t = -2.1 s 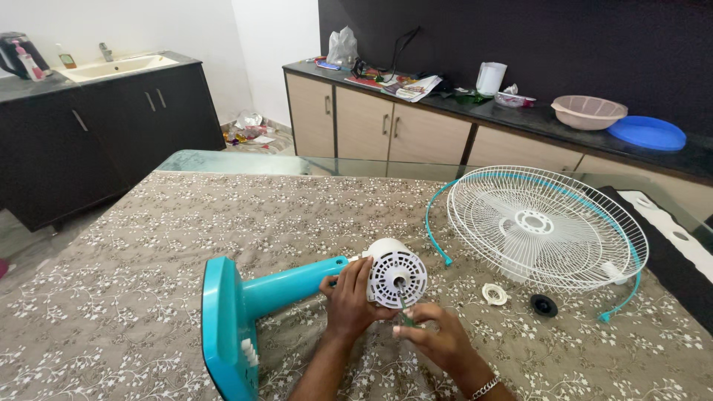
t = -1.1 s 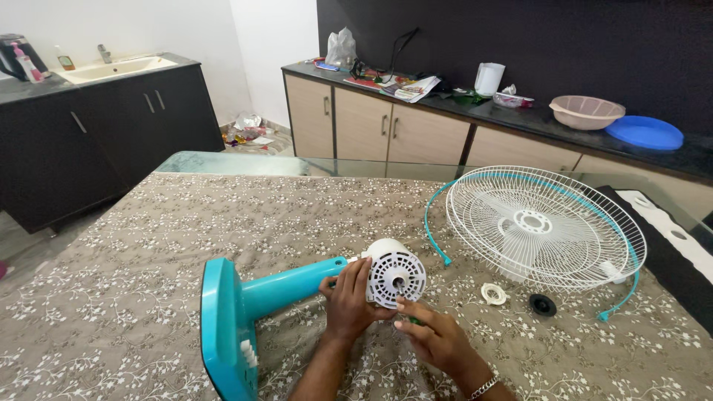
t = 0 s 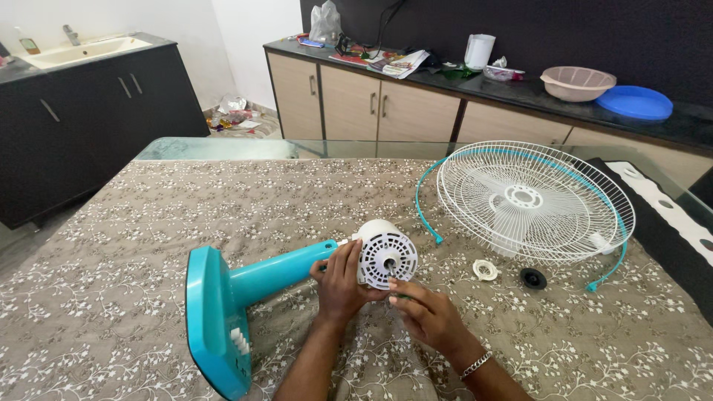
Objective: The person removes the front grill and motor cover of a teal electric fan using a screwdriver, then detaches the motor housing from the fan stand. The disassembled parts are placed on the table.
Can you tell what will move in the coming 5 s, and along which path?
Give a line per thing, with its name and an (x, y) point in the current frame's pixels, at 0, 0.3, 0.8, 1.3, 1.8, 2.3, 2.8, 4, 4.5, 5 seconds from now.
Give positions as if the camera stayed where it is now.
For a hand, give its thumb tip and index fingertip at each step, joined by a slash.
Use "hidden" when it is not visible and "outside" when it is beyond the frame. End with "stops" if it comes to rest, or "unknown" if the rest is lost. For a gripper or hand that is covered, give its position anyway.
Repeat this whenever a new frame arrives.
green-handled screwdriver: (398, 294) (401, 291) (407, 292) (423, 268) (410, 259) (397, 261) (397, 254) stops
right hand: (396, 310)/(394, 298) (405, 303)/(398, 295) (402, 297)/(407, 283) (418, 275)/(429, 264) (404, 268)/(417, 254) (393, 275)/(386, 262) (397, 261)/(398, 248) (393, 265)/(394, 252) (396, 262)/(397, 249) (395, 263)/(396, 246)

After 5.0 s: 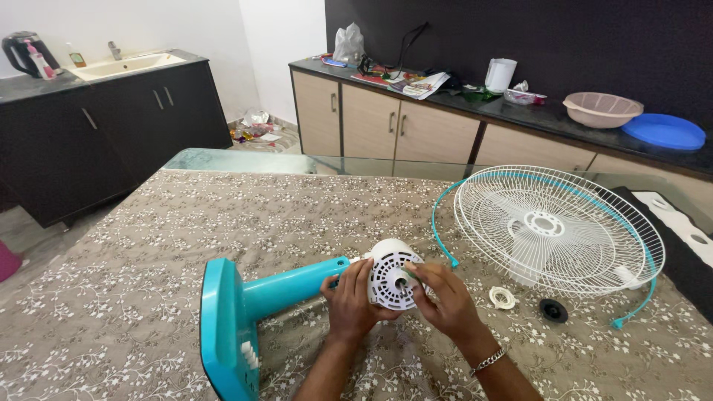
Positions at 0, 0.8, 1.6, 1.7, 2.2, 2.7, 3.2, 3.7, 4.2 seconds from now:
green-handled screwdriver: (411, 276) (408, 273) (409, 274) (409, 272) (406, 276) (408, 272) (427, 265) (410, 265) (408, 266)
right hand: (411, 287)/(413, 270) (409, 288)/(408, 273) (409, 288)/(405, 271) (409, 287)/(406, 268) (405, 296)/(402, 283) (407, 290)/(406, 276) (408, 268)/(413, 265) (397, 273)/(408, 263) (398, 274)/(404, 263)

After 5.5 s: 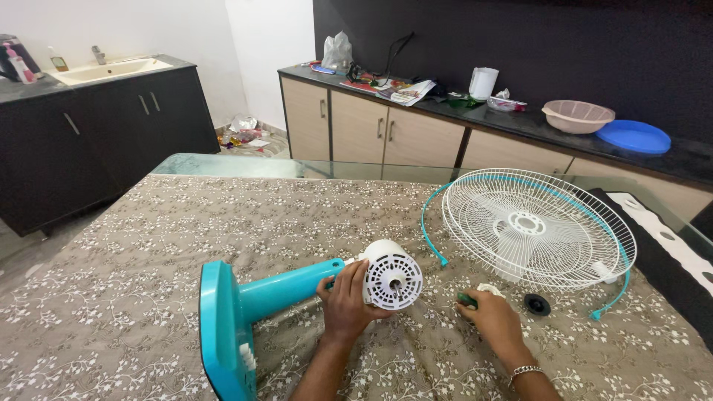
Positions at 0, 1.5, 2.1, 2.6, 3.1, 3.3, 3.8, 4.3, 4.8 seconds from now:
green-handled screwdriver: (467, 301) (421, 306) (417, 307) (414, 309) (408, 304) (403, 304) stops
right hand: (458, 307)/(463, 295) (413, 312)/(421, 302) (405, 314)/(415, 299) (400, 315)/(409, 298) (401, 318)/(399, 298) (399, 321)/(403, 309) (397, 327)/(390, 316) (399, 324)/(395, 311) (403, 318)/(404, 303)

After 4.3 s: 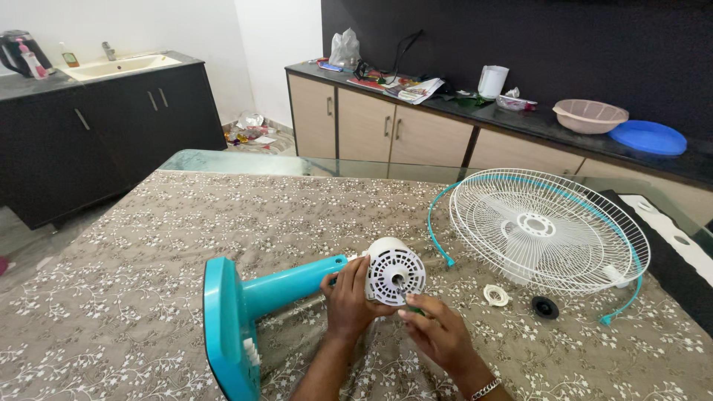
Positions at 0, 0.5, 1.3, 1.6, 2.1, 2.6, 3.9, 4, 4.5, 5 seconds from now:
green-handled screwdriver: (414, 310) (410, 310) (411, 312) (410, 309) (406, 303) stops

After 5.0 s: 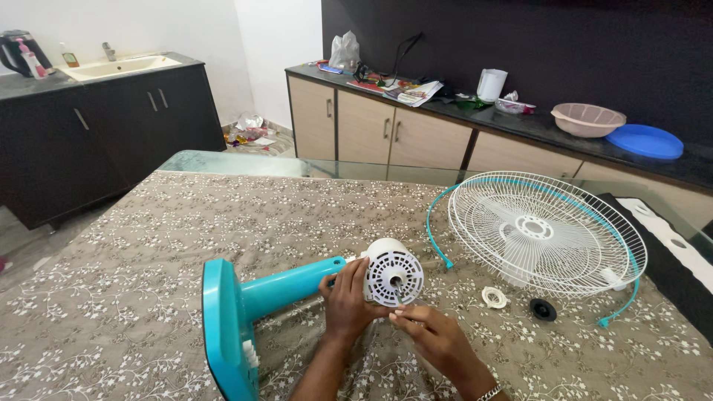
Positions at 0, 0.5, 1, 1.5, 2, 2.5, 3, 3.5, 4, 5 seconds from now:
green-handled screwdriver: (401, 309) (406, 310) (438, 320) (424, 350) (429, 330) (435, 289) (421, 285) (427, 286) (442, 272) (429, 260)
round white vented motor cover: (396, 278) (396, 283) (405, 299) (403, 284) (399, 275) (395, 268) (395, 269) (396, 271) (401, 296) (398, 302)
left hand: (396, 310)/(364, 259) (391, 319)/(376, 258) (384, 323)/(404, 279) (398, 320)/(396, 254) (391, 312)/(399, 250) (398, 300)/(392, 237) (392, 299)/(392, 237) (391, 302)/(385, 236) (394, 315)/(397, 266) (391, 309)/(396, 277)
right hand: (405, 334)/(395, 317) (409, 325)/(401, 308) (436, 322)/(440, 319) (424, 358)/(421, 350) (424, 337)/(423, 328) (428, 292)/(426, 284) (411, 286)/(414, 277) (420, 290)/(417, 286) (441, 276)/(429, 271) (440, 235)/(437, 235)

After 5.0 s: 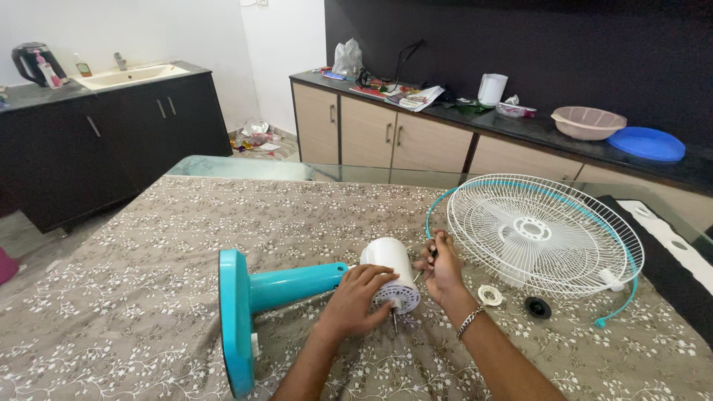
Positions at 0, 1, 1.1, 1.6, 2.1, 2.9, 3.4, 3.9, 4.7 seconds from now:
green-handled screwdriver: (429, 260) (422, 261) (426, 268) (455, 281) (430, 291) (411, 261) (420, 278) (415, 281) (413, 297)
round white vented motor cover: (397, 299) (397, 303) (396, 310) (396, 317) (397, 310) (388, 292) (388, 290) (388, 293) (384, 304)
left hand: (390, 305)/(395, 274) (401, 309)/(395, 269) (395, 317)/(397, 272) (394, 319)/(382, 307) (391, 311)/(385, 298) (379, 286)/(375, 279) (377, 287)/(375, 277) (378, 278)/(375, 270) (384, 330)/(379, 287)
right hand: (440, 236)/(437, 235) (415, 258)/(411, 254) (419, 265)/(415, 258) (465, 262)/(455, 269) (412, 295)/(417, 281) (388, 270)/(398, 254) (399, 292)/(406, 279) (401, 282)/(400, 283) (400, 294)/(397, 298)

